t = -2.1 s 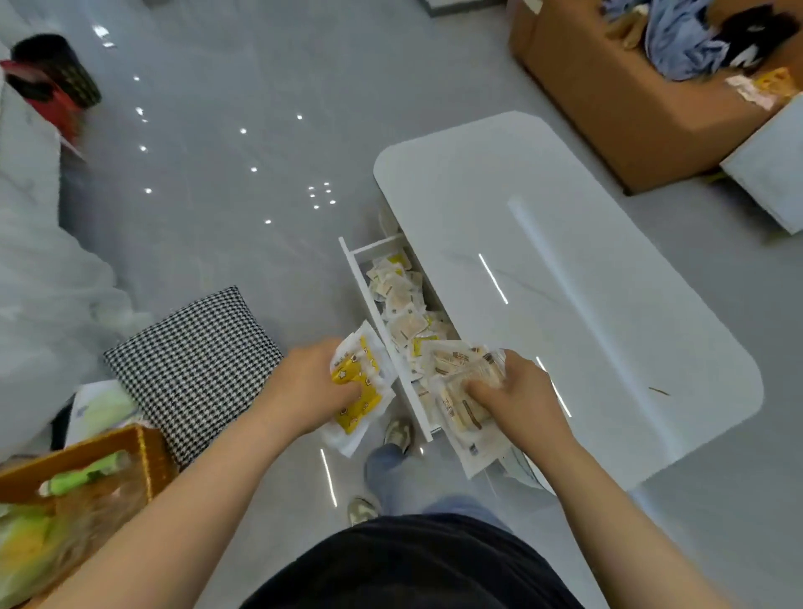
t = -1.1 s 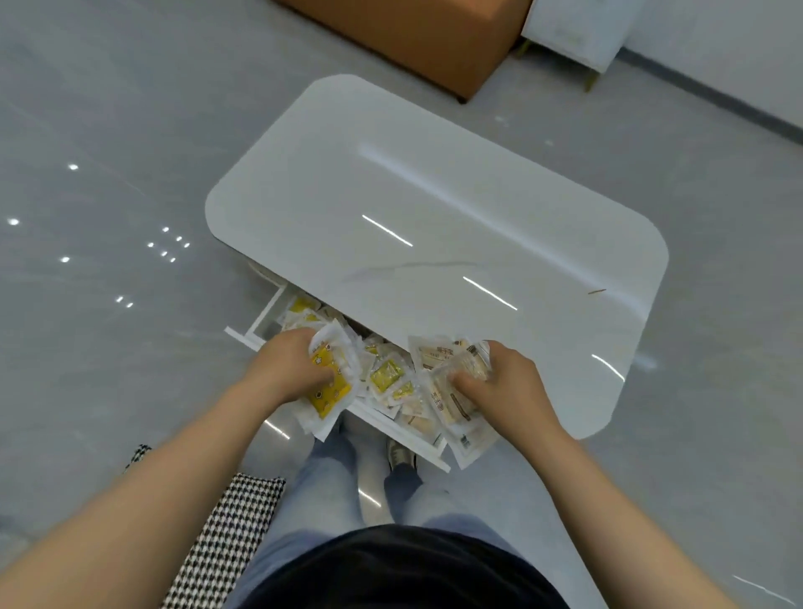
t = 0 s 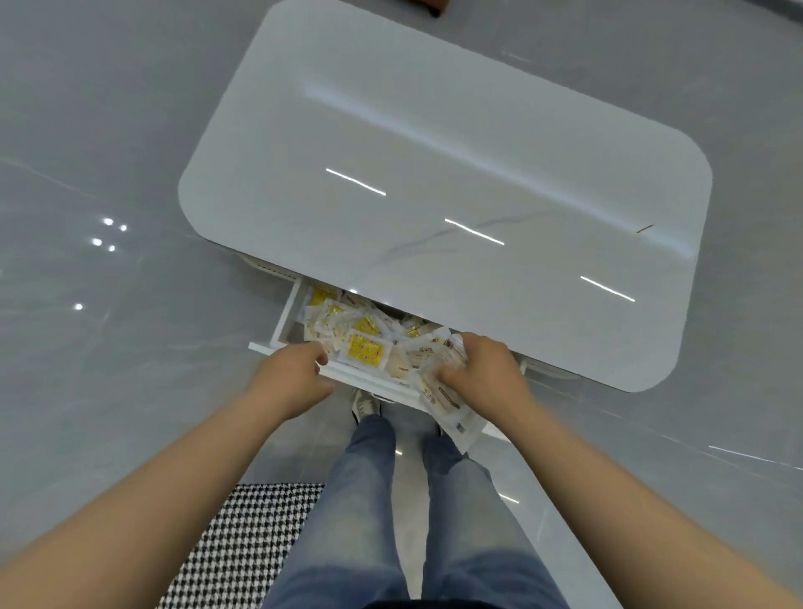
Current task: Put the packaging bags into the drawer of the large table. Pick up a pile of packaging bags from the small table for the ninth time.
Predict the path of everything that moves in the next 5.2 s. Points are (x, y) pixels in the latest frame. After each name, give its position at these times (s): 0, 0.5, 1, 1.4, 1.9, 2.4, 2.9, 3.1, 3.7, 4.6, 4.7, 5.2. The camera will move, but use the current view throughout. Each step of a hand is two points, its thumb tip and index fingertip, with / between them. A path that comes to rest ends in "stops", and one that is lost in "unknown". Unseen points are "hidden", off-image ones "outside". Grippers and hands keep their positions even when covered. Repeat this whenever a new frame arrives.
left hand: (331, 380)/(326, 357) (279, 376)/(273, 354) (354, 348)/(357, 317) (587, 404)/(595, 365) outside outside outside outside outside outside outside outside
right hand: (442, 369)/(452, 366) (366, 333)/(375, 309) (454, 364)/(458, 336) (691, 487)/(694, 445) outside outside outside outside outside outside outside outside

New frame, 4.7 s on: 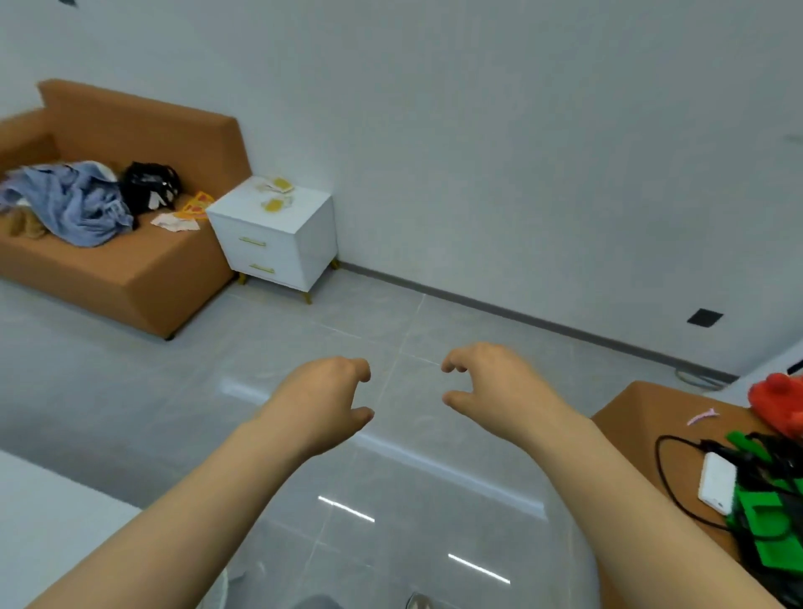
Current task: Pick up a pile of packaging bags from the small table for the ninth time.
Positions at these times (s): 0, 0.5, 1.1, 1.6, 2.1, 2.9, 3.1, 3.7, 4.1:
left hand: (376, 401)/(372, 364) (287, 257)/(284, 241) (233, 168)/(231, 159) (229, 137)/(225, 133) (197, 118)/(198, 116) (221, 116)/(221, 118) (227, 117)/(228, 119) (240, 126)/(244, 128) (252, 159)/(251, 160)
right hand: (444, 387)/(441, 359) (339, 237)/(335, 224) (279, 160)/(279, 154) (272, 126)/(271, 123) (241, 119)/(244, 116) (260, 128)/(267, 129) (263, 129)/(272, 131) (265, 142)/(278, 144) (267, 175)/(282, 178)

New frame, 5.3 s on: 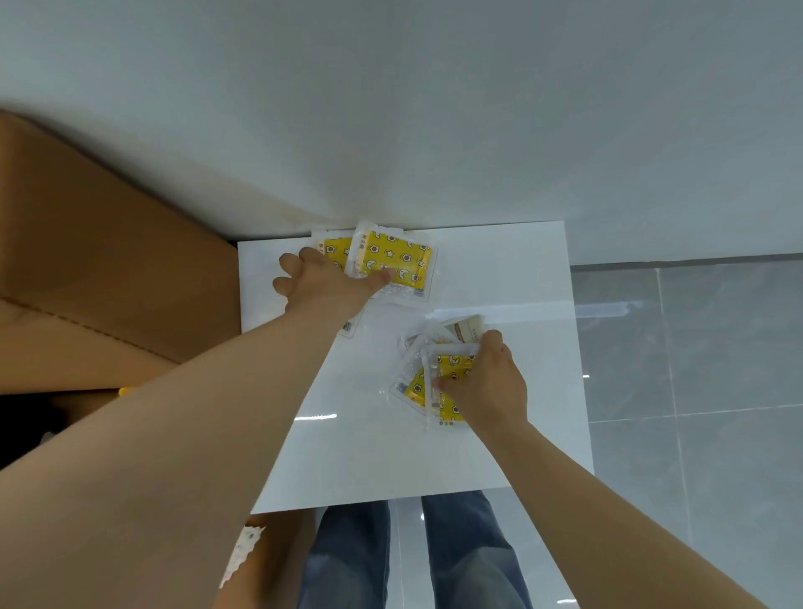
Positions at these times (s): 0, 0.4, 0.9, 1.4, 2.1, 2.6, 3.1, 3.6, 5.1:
bunch of yellow patterned packaging bags: (374, 267) (371, 273) (366, 282) (338, 320) (304, 341) (306, 348) (326, 351) (352, 346) hidden
bunch of yellow patterned packaging bags: (439, 373) (443, 374) (446, 373) (466, 353) (394, 317) (384, 336) (437, 333) (429, 328) hidden
left hand: (396, 267)/(312, 261) (379, 272)/(327, 275) (364, 282)/(337, 282) (329, 316)/(312, 306) (300, 339)/(289, 330) (316, 344)/(309, 329) (326, 349)/(316, 335) (352, 341)/(344, 327) unknown
right hand: (436, 379)/(475, 347) (437, 377)/(472, 351) (442, 363)/(457, 347) (471, 351)/(477, 332) (390, 320)/(389, 286) (386, 339)/(380, 309) (446, 325)/(454, 308) (427, 323)/(431, 305) unknown

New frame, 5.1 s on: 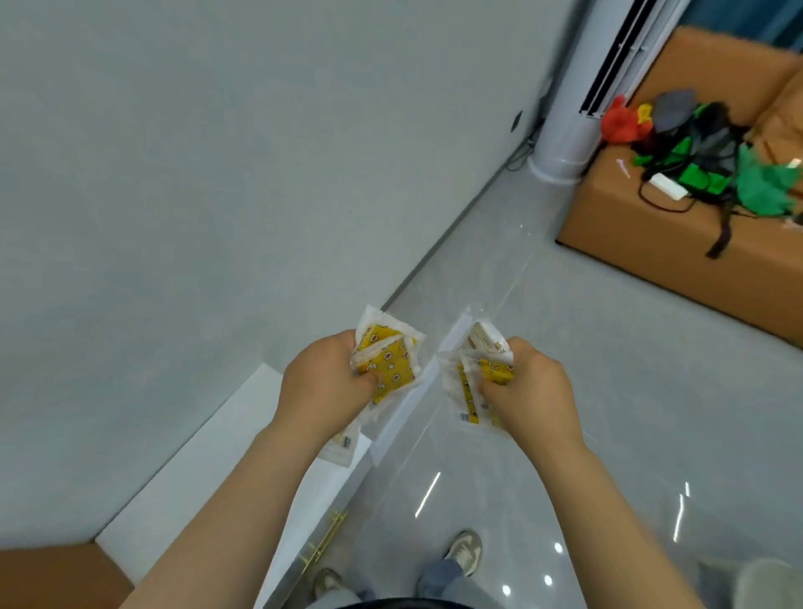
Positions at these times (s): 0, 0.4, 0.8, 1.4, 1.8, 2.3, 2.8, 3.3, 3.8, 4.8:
bunch of yellow patterned packaging bags: (380, 370) (641, 346) (763, 307) outside outside outside outside outside outside hidden
bunch of yellow patterned packaging bags: (478, 375) (733, 396) outside outside outside outside outside outside outside hidden
left hand: (375, 363)/(374, 355) (633, 344)/(637, 335) (759, 302)/(762, 294) outside outside outside outside outside outside unknown
right hand: (491, 377)/(494, 365) (733, 389)/(751, 390) outside outside outside outside outside outside outside unknown

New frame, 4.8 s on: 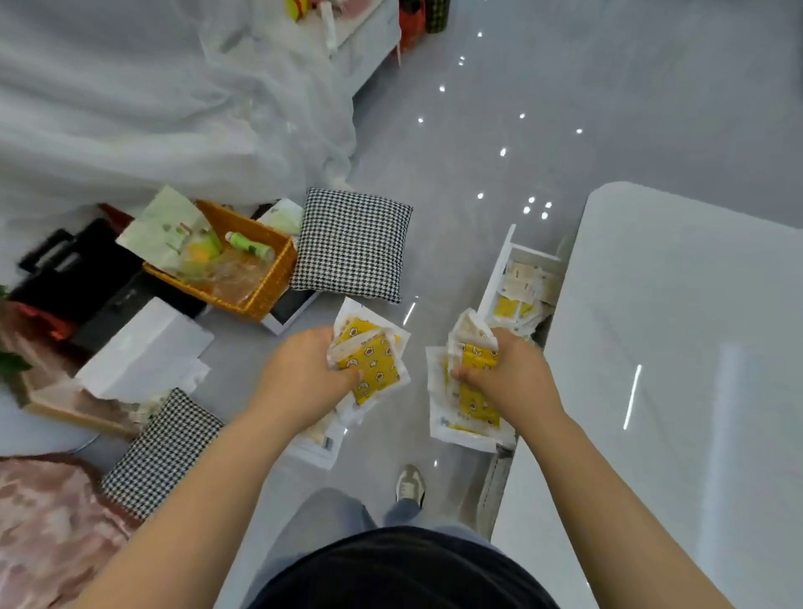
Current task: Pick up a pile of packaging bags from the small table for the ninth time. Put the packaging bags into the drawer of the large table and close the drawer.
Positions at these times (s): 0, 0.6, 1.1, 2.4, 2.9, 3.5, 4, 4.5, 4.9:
bunch of yellow patterned packaging bags: (364, 365) (416, 230) (475, 186) (585, 174) (534, 234) (520, 269) (524, 269) (524, 275) (526, 280)
bunch of yellow patterned packaging bags: (468, 384) (482, 289) (507, 261) (554, 227) (521, 278) (507, 305) stops
left hand: (360, 365)/(354, 354) (417, 221)/(414, 214) (477, 182)/(483, 171) (591, 164)/(597, 166) (534, 233)/(540, 230) (520, 270)/(524, 267) (526, 271)/(530, 269) (524, 275)/(528, 273) (527, 282)/(531, 279)
right hand: (455, 364)/(471, 342) (480, 272)/(504, 272) (515, 258)/(532, 271) (571, 232)/(577, 257) (533, 285)/(536, 299) (518, 313)/(518, 319) (513, 306)/(519, 312) (509, 309)/(522, 326) (509, 316)/(532, 329)

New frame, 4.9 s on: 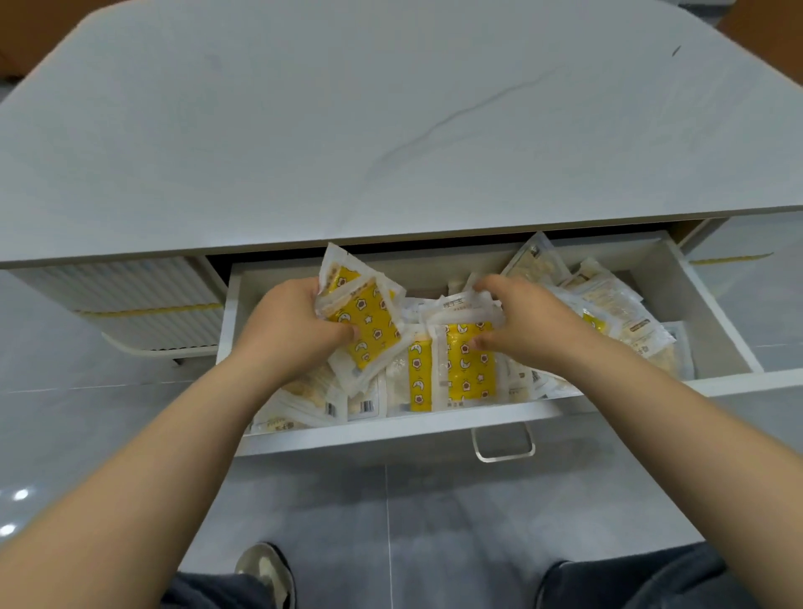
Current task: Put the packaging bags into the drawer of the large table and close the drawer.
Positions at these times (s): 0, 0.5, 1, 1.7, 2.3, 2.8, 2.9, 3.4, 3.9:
bunch of yellow patterned packaging bags: (356, 328) (366, 362) (366, 362) (366, 362) (366, 362) hidden hidden hidden hidden
white drawer with metal handle: (477, 362) (477, 362) (485, 363) (470, 334) (458, 304) (451, 283) stops
left hand: (362, 324)/(355, 313) (375, 341)/(334, 288) (380, 298)/(350, 216) (378, 298)/(341, 217) (371, 290)/(333, 214) (364, 298)/(331, 216) (364, 298)/(330, 217) (364, 301)/(331, 218) (374, 302)/(358, 244)
right hand: (466, 341)/(472, 281) (488, 338)/(490, 294) (475, 423)/(467, 409) (462, 371)/(458, 276) (451, 292)/(486, 220) (445, 267)/(476, 225) (443, 267)/(476, 225) (446, 248)/(482, 222) (480, 250)/(488, 215)

